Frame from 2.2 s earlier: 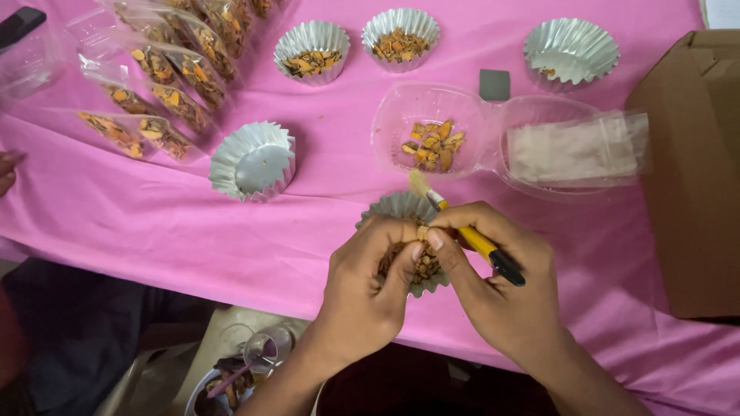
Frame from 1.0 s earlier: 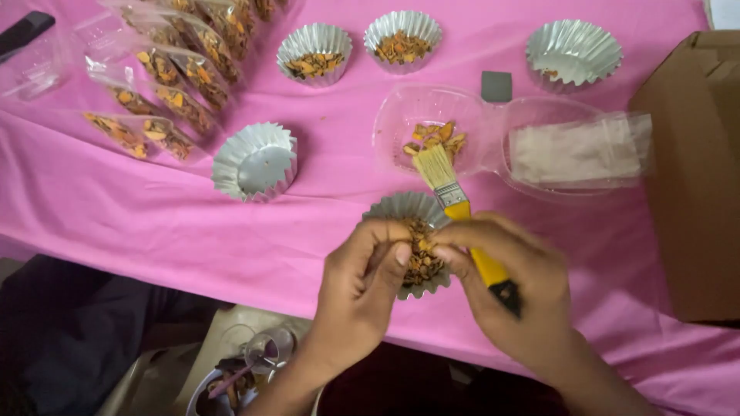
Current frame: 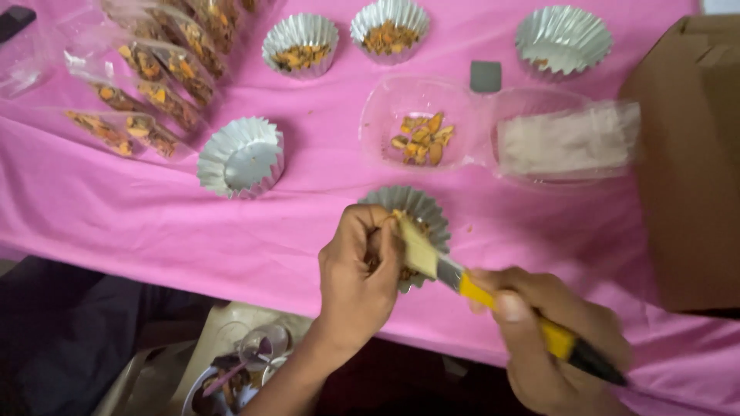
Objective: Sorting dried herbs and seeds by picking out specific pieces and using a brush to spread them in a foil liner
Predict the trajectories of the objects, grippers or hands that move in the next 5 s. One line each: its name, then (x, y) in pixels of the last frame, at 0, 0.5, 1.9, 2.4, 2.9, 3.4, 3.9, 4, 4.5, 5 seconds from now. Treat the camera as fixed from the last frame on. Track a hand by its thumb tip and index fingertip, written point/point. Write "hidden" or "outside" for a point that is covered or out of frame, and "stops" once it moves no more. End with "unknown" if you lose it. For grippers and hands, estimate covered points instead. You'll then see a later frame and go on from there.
yellow-handled paintbrush: (491, 299) (492, 285) (520, 288) (518, 288) (480, 278) (482, 288) (454, 239) (447, 239) (441, 246) (482, 304)
small orange dried herb piece: hidden hidden hidden hidden hidden (390, 221) (422, 242) (414, 241) (408, 254) (385, 232)
left hand: (393, 227)/(392, 234) (385, 132)/(392, 133) (401, 227)/(393, 232) (413, 238)/(414, 260) (398, 224)/(392, 242) (386, 223)/(383, 244) (406, 253)/(403, 240) (406, 256)/(405, 243) (402, 260)/(405, 267) (384, 238)/(395, 248)
right hand: (507, 294)/(486, 269) (507, 292)/(496, 266) (544, 296)/(528, 278) (541, 295)/(528, 279) (494, 289)/(483, 262) (494, 296)/(480, 271) (434, 244)/(421, 244) (423, 247)/(415, 246) (414, 252)/(413, 257) (486, 304)/(465, 277)

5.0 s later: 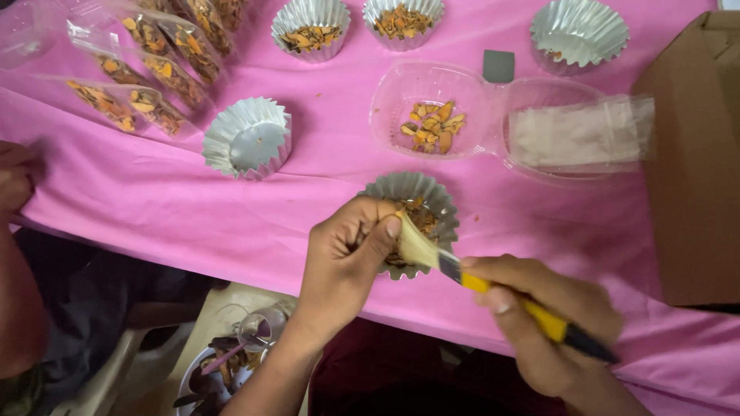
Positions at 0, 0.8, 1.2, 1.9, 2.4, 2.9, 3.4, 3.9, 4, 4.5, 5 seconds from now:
yellow-handled paintbrush: (495, 288) (522, 272) (529, 275) (531, 276) (525, 255) (500, 282) (496, 257) (524, 253) (518, 260) (533, 267) (527, 271)
small orange dried herb piece: hidden hidden hidden (404, 210) (409, 211) (409, 199) (398, 194) (423, 128) (423, 101) hidden hidden
left hand: (398, 220)/(408, 231) (399, 115)/(394, 134) (383, 241)/(370, 240) (398, 207)/(382, 224) (402, 211)/(388, 231) (400, 201)/(393, 223) (401, 193)/(401, 214) (408, 127)/(396, 152) (415, 105)/(408, 122) (404, 211)/(390, 225) (399, 208)/(388, 226)
right hand: (499, 288)/(478, 261) (532, 276)/(524, 248) (545, 279)/(534, 254) (547, 280)/(533, 254) (530, 265)/(521, 239) (500, 279)/(486, 252) (522, 264)/(505, 238) (536, 262)/(526, 242) (532, 265)/(521, 245) (550, 275)/(537, 253) (539, 277)/(525, 255)

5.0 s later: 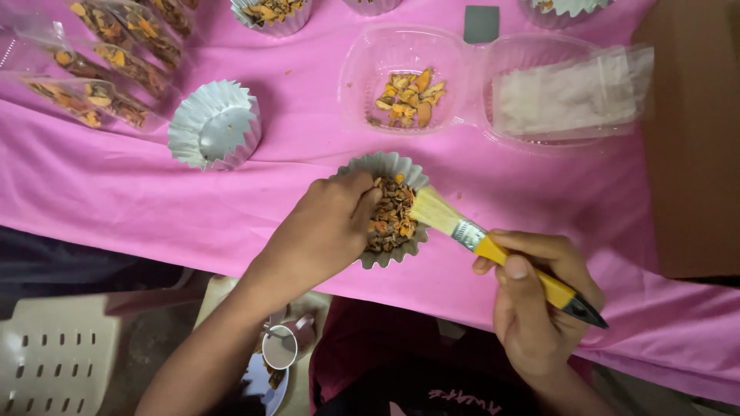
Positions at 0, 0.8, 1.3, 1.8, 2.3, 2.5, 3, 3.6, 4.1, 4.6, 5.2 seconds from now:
yellow-handled paintbrush: (504, 257) (451, 257) (469, 259) (511, 251) (513, 246) (513, 248) (509, 251) (504, 252) (503, 251) (431, 186) (435, 179)
small orange dried herb piece: hidden (369, 195) (370, 148) hidden hidden hidden hidden hidden hidden hidden hidden
left hand: (372, 193)/(363, 212) (370, 203)/(365, 230) (358, 158)/(349, 184) (371, 107)/(367, 123) (395, 208)/(383, 227) (373, 195)/(360, 209) (342, 240)/(372, 232) (343, 235)/(372, 230) (379, 207)/(370, 218) (372, 223)/(364, 230) (352, 186)/(341, 203)
right hand: (516, 263)/(503, 238) (462, 266)/(450, 240) (471, 263)/(460, 240) (526, 257)/(521, 235) (531, 257)/(529, 238) (532, 258)/(527, 238) (525, 259)/(518, 236) (521, 261)/(513, 237) (518, 260)/(509, 237) (406, 215)/(393, 184) (404, 201)/(405, 193)

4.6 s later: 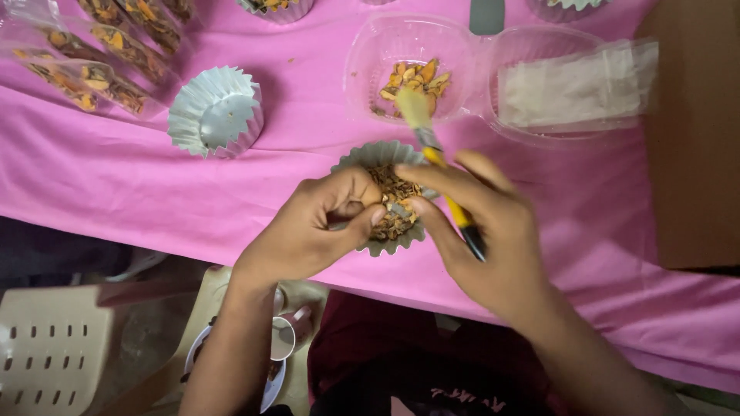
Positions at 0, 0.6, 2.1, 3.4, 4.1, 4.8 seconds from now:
yellow-handled paintbrush: (443, 176) (447, 168) (450, 201) (490, 264) (482, 254) (488, 248)
bright orange dried herb sliver: hidden hidden (379, 188) (384, 178) (384, 86) hidden
left hand: (382, 213)/(374, 219) (362, 175)/(350, 193) (365, 186)/(358, 202) (377, 193)/(374, 208) (375, 105)/(365, 125) (341, 214)/(345, 212)
right hand: (417, 204)/(405, 172) (415, 190)/(417, 182) (429, 214)/(411, 183) (509, 257)/(473, 238) (497, 261)/(466, 237) (509, 258)/(488, 232)

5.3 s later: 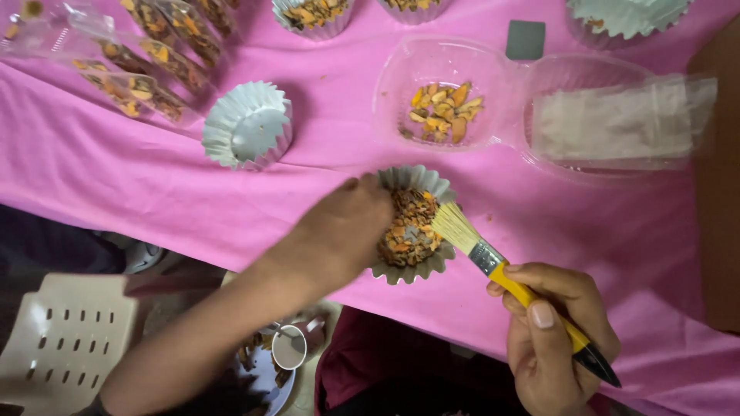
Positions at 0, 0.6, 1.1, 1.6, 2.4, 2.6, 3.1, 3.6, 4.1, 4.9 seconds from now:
yellow-handled paintbrush: (520, 292) (522, 295) (485, 296) (523, 283) (467, 267) (457, 267) (565, 300) (483, 316) (510, 297) (535, 301)
small orange dried herb piece: hidden hidden hidden (400, 216) (418, 260) (409, 259) (404, 243) (404, 204) hidden hidden
left hand: (340, 226)/(372, 218) (373, 216)/(380, 226) (407, 218)/(405, 232) (397, 234)/(396, 243) (391, 263)/(391, 273) (388, 266)/(398, 272) (396, 240)/(394, 257) (395, 199)/(396, 217) (407, 71)/(408, 72) (398, 236)/(390, 230)
right hand: (542, 300)/(520, 271) (545, 307)/(521, 276) (512, 319)/(493, 277) (530, 299)/(512, 272) (427, 278)/(433, 268) (421, 275)/(424, 264) (542, 339)/(537, 274) (485, 322)/(460, 293) (519, 305)/(510, 272) (553, 312)/(543, 279)

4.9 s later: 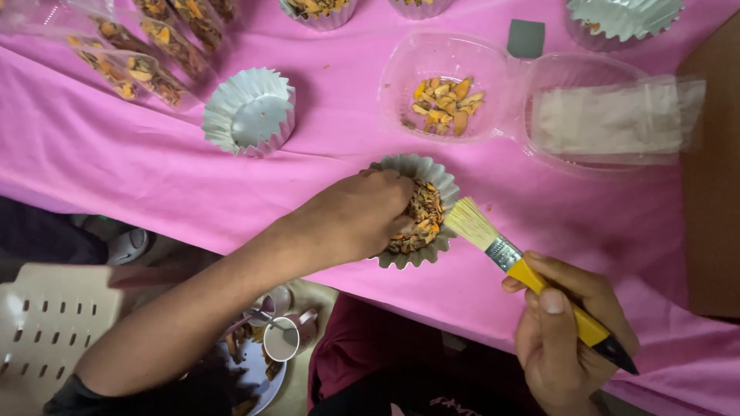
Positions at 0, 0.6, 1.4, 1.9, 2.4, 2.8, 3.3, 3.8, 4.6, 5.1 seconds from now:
yellow-handled paintbrush: (535, 282) (532, 286) (531, 288) (511, 279) (478, 287) (500, 279) (517, 244) (547, 253) (545, 276) (538, 273)
left hand: (401, 223)/(392, 216) (394, 199)/(381, 210) (416, 223)/(432, 198) (392, 206)/(386, 219) (397, 206)/(392, 218) (400, 201)/(400, 210) (404, 195)/(406, 213) (416, 125)/(415, 142) (367, 217)/(394, 205) (393, 197)/(388, 208)
right hand: (553, 291)/(543, 261) (550, 294)/(540, 264) (548, 298)/(527, 273) (523, 284)/(516, 246) (487, 290)/(471, 253) (500, 280)/(482, 250) (536, 266)/(527, 228) (568, 267)/(555, 241) (567, 284)/(553, 258) (557, 283)/(545, 258)

